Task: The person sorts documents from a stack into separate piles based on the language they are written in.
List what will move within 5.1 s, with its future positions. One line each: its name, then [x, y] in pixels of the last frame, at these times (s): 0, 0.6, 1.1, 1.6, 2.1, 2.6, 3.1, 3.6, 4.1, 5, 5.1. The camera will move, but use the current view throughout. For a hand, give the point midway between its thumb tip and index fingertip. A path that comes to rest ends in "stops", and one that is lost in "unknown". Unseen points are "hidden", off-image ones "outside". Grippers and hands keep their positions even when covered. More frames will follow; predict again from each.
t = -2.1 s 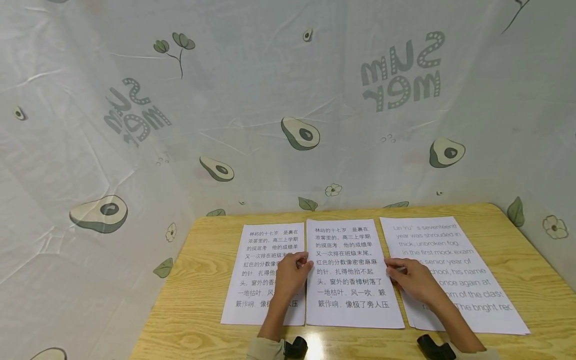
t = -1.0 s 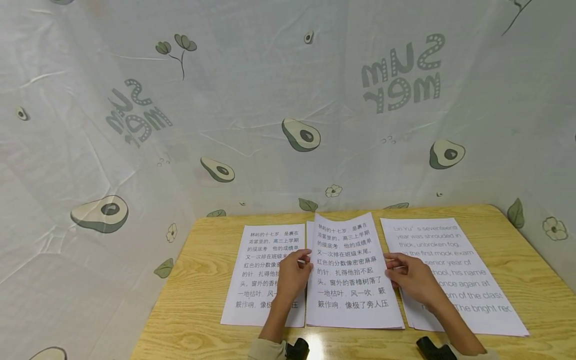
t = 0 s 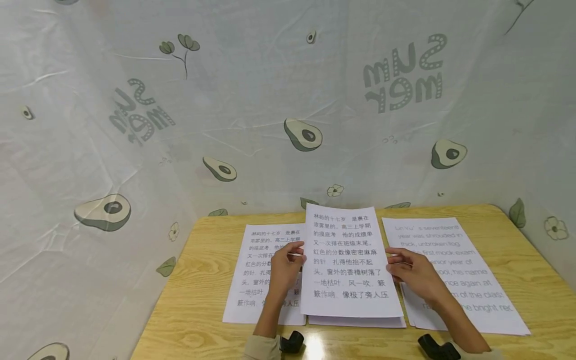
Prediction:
white sheet with Chinese text: [347, 259] [328, 259] [312, 262] [297, 266] [285, 267] [272, 268] [267, 269] stops
left hand: [310, 250] [294, 252] [279, 255] [266, 258] [254, 258] [243, 259] [239, 260] [238, 258] [252, 255] [303, 254] [306, 254]
right hand: [390, 258] [372, 256] [354, 258] [340, 262] [326, 264] [314, 265] [308, 266] [310, 266] [328, 264] [379, 258] [383, 258]

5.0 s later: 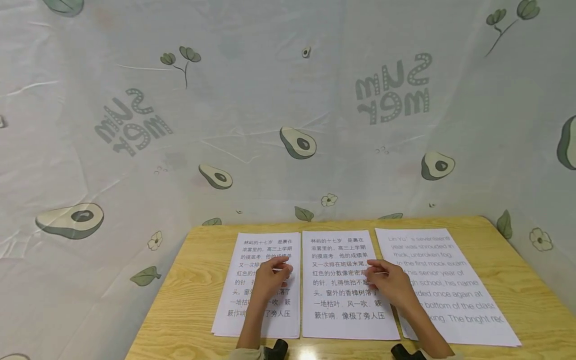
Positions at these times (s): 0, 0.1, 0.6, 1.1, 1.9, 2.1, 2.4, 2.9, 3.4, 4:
left hand: [296, 264] [299, 263] [307, 263] [309, 265] [311, 268] [312, 267] [314, 266] [311, 264] [308, 261] [300, 264]
right hand: [372, 268] [376, 267] [385, 267] [384, 270] [383, 270] [381, 269] [381, 269] [382, 267] [385, 264] [375, 268]

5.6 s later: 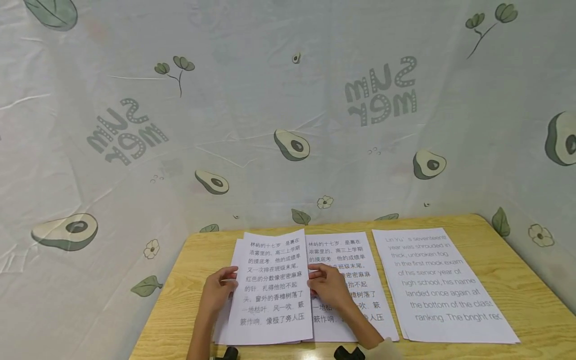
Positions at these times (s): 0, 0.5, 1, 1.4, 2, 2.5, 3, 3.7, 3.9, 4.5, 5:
white sheet with Chinese text: [272, 286] [261, 285] stops
left hand: [242, 275] [231, 276] [230, 276] [230, 275] [238, 270] [265, 265] [287, 263] [305, 266] [305, 267] [308, 270] [310, 268]
right hand: [312, 275] [300, 276] [299, 277] [301, 276] [322, 274] [348, 270] [372, 268] [383, 271] stops

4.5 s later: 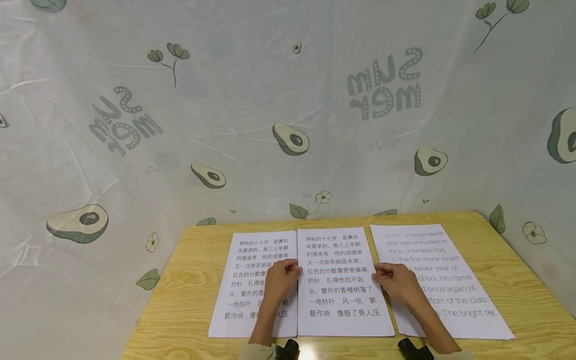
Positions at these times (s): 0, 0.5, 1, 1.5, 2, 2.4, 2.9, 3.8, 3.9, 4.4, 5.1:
white sheet with Chinese text: [340, 279] [340, 279] [340, 279] [341, 275] [331, 274] [317, 275] [297, 277] [271, 278] [268, 278] [258, 279] [259, 282]
left hand: [305, 265] [308, 263] [310, 264] [304, 262] [295, 261] [283, 262] [266, 264] [240, 266] [238, 266] [230, 268] [226, 267]
right hand: [380, 270] [379, 268] [379, 267] [379, 266] [372, 263] [358, 264] [338, 268] [313, 270] [310, 271] [300, 271] [299, 271]

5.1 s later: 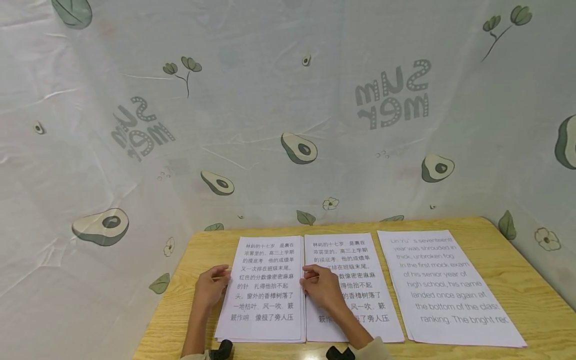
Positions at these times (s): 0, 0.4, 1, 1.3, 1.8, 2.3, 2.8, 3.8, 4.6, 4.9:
left hand: [234, 271] [242, 266] [286, 267] [302, 268] [315, 269] [314, 270] [315, 272] [319, 270] [315, 268] [313, 266]
right hand: [307, 275] [319, 274] [353, 273] [368, 274] [387, 273] [389, 276] [388, 278] [388, 276] [391, 273] [391, 272]

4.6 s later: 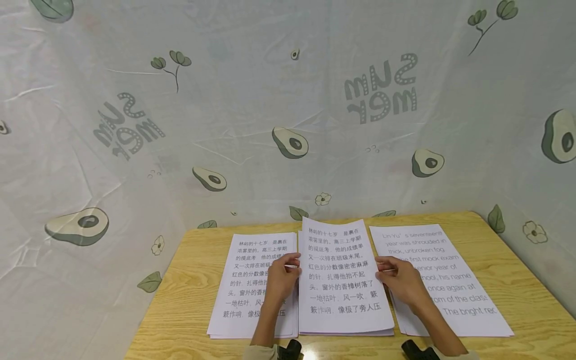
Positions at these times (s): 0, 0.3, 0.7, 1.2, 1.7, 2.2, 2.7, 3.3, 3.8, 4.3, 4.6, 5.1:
white sheet with Chinese text: [342, 275] [340, 274] [332, 274] [313, 273] [294, 276] [279, 278] [265, 279] [257, 282] stops
left hand: [306, 263] [305, 261] [298, 261] [280, 261] [264, 264] [249, 266] [236, 268] [229, 272] [229, 271] [235, 264] [255, 263] [285, 264]
right hand: [382, 267] [381, 266] [373, 264] [354, 265] [336, 269] [322, 272] [306, 273] [297, 274] [297, 274] [308, 272] [322, 270] [350, 269]

